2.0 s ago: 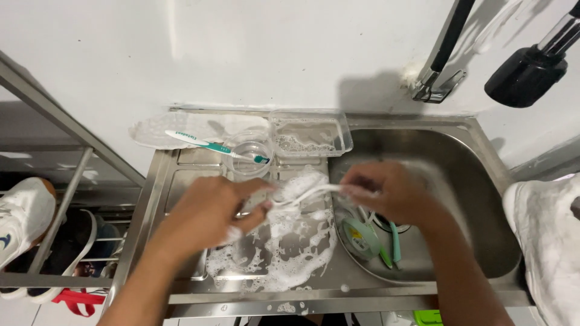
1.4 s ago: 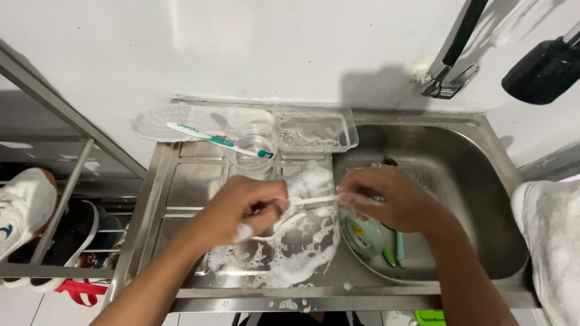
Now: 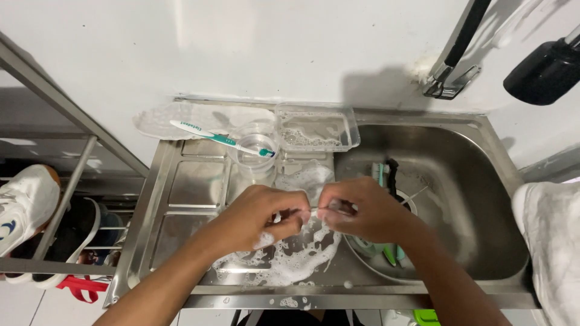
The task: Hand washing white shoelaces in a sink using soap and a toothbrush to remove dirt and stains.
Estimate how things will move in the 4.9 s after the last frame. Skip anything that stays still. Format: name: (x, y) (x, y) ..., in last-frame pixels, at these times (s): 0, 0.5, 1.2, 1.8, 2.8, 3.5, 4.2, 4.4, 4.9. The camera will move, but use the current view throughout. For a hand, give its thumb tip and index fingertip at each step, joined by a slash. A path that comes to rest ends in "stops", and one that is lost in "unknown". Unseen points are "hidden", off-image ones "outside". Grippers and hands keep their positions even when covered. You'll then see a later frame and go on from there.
white shoelace: (314, 209) (308, 212) (297, 204) (323, 207) (312, 198) (309, 199) (321, 201) (318, 198) (294, 202)
left hand: (295, 218)/(302, 224) (284, 221)/(303, 222) (271, 207)/(262, 218) (308, 215)/(312, 221) (291, 202)/(301, 208) (291, 200)/(293, 208) (308, 217)/(322, 202) (301, 214)/(312, 219) (265, 171)/(269, 198)
right hand: (323, 212)/(329, 216) (314, 216)/(315, 216) (359, 181)/(356, 193) (341, 200)/(336, 208) (333, 192)/(338, 209) (336, 196)/(334, 202) (339, 199)/(333, 207) (337, 191)/(335, 199) (368, 177)/(364, 166)

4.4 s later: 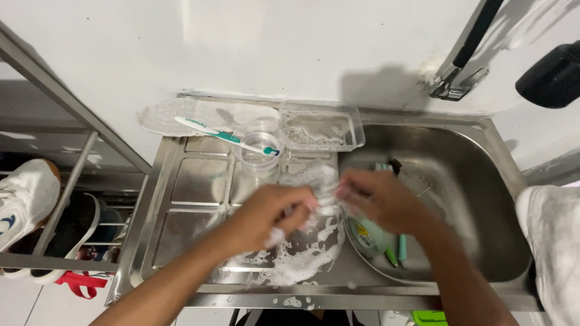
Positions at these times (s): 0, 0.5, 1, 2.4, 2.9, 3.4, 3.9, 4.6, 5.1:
white shoelace: (324, 197) (300, 201) (324, 197) (296, 200) (277, 220) (316, 181) (344, 148) (298, 123) (357, 126)
left hand: (308, 213)/(318, 218) (274, 169)/(276, 196) (315, 208)/(322, 177) (267, 176)/(279, 172) (261, 247)/(276, 198) (311, 194)/(304, 191) (310, 170)/(319, 170) (307, 208)/(317, 211) (313, 198)/(310, 200)
right hand: (343, 190)/(340, 198) (374, 177)/(369, 165) (349, 197)/(345, 204) (368, 174)/(366, 174) (295, 233)/(281, 194) (330, 172)/(323, 171) (350, 152)/(363, 135) (302, 137)/(301, 121) (353, 138)/(351, 125)

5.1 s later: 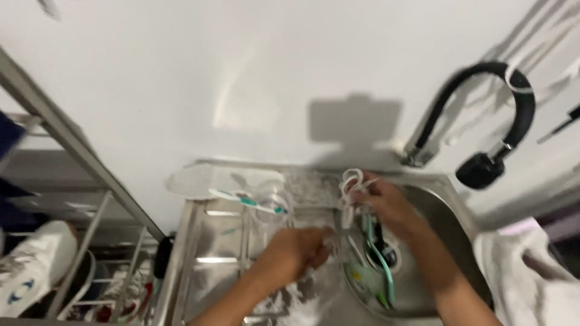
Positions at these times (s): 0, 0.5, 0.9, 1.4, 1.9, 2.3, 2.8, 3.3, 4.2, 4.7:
white shoelace: (352, 188) (331, 255) (342, 251) (346, 231) (357, 247) (331, 238) (333, 231) (339, 228) (336, 218) (334, 223)
left hand: (324, 249)/(322, 252) (332, 247)/(330, 243) (337, 248)/(338, 239) (344, 244)/(347, 236) (345, 240)/(346, 235) (330, 216)/(341, 227) (331, 227)/(329, 217) (328, 225)/(334, 219) (323, 224)/(333, 197) (326, 230)/(326, 228)
right hand: (349, 198)/(347, 187) (332, 239)/(317, 234) (344, 223)/(351, 257) (336, 234)/(347, 217) (370, 212)/(349, 226) (339, 239)/(329, 230) (355, 238)/(335, 224) (358, 214)/(352, 236) (339, 199)/(336, 197) (342, 217)/(331, 213)

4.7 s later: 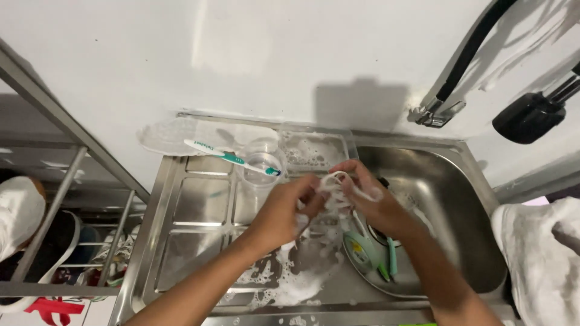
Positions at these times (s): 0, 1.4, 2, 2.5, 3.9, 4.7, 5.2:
white shoelace: (333, 188) (310, 185) (307, 192) (318, 190) (331, 196) stops
left hand: (323, 196)/(325, 194) (297, 160)/(306, 170) (295, 168)/(302, 172) (327, 175)/(334, 179) (346, 205)/(352, 206) (346, 201)/(350, 213) (345, 200)/(352, 208)
right hand: (343, 182)/(330, 178) (360, 188)/(361, 196) (332, 237)/(335, 209) (359, 194)/(359, 210) (362, 198)/(356, 201) (355, 199)/(355, 206) (354, 199)/(354, 204)

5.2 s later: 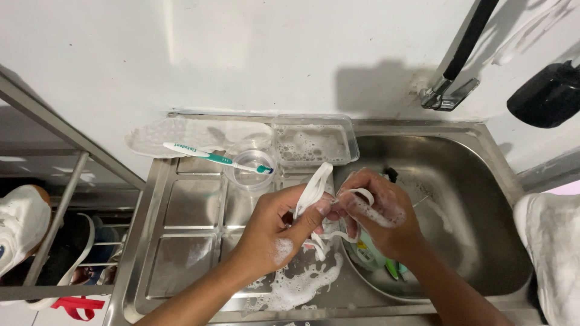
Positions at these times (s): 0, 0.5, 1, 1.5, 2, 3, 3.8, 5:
white shoelace: (316, 197) (315, 195) (309, 191) (312, 193) (322, 222) (314, 241) (309, 235) (315, 237)
white toothbrush with lime green handle: (391, 268) (391, 268) (391, 268) (391, 268) (391, 268) (382, 251) (370, 192) (380, 182)
left hand: (328, 204)/(339, 211) (326, 201)/(334, 213) (330, 209)/(336, 200) (328, 207)/(338, 195) (331, 217)/(338, 192) (326, 205)/(331, 206) (330, 211)/(332, 219) (322, 212)/(326, 214)
right hand: (343, 200)/(345, 205) (344, 199)/(340, 202) (331, 219)/(336, 212) (341, 198)/(345, 198) (352, 203)/(351, 201) (374, 234)/(378, 239) (370, 178)/(367, 202) (379, 164)/(391, 193)

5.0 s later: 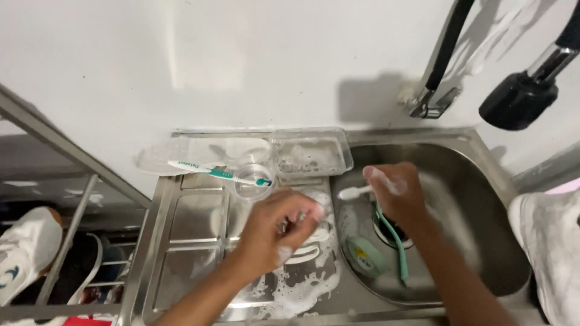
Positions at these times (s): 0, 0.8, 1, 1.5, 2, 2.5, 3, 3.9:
white toothbrush with lime green handle: (373, 188) (360, 207) (350, 220) (362, 195) (357, 201) (353, 210) (353, 201) (371, 173)
left hand: (316, 217)/(319, 218) (312, 208)/(308, 222) (324, 218)/(318, 230) (319, 216)/(312, 229) (316, 222)/(317, 231) (320, 222)/(319, 232) (316, 222)/(317, 229) (314, 208)/(312, 223)
right hand: (370, 171)/(383, 198) (360, 184)/(372, 204) (351, 194)/(362, 218) (366, 172)/(378, 192) (360, 180)/(364, 197) (356, 185)/(353, 206) (357, 176)/(352, 189) (385, 173)/(365, 194)

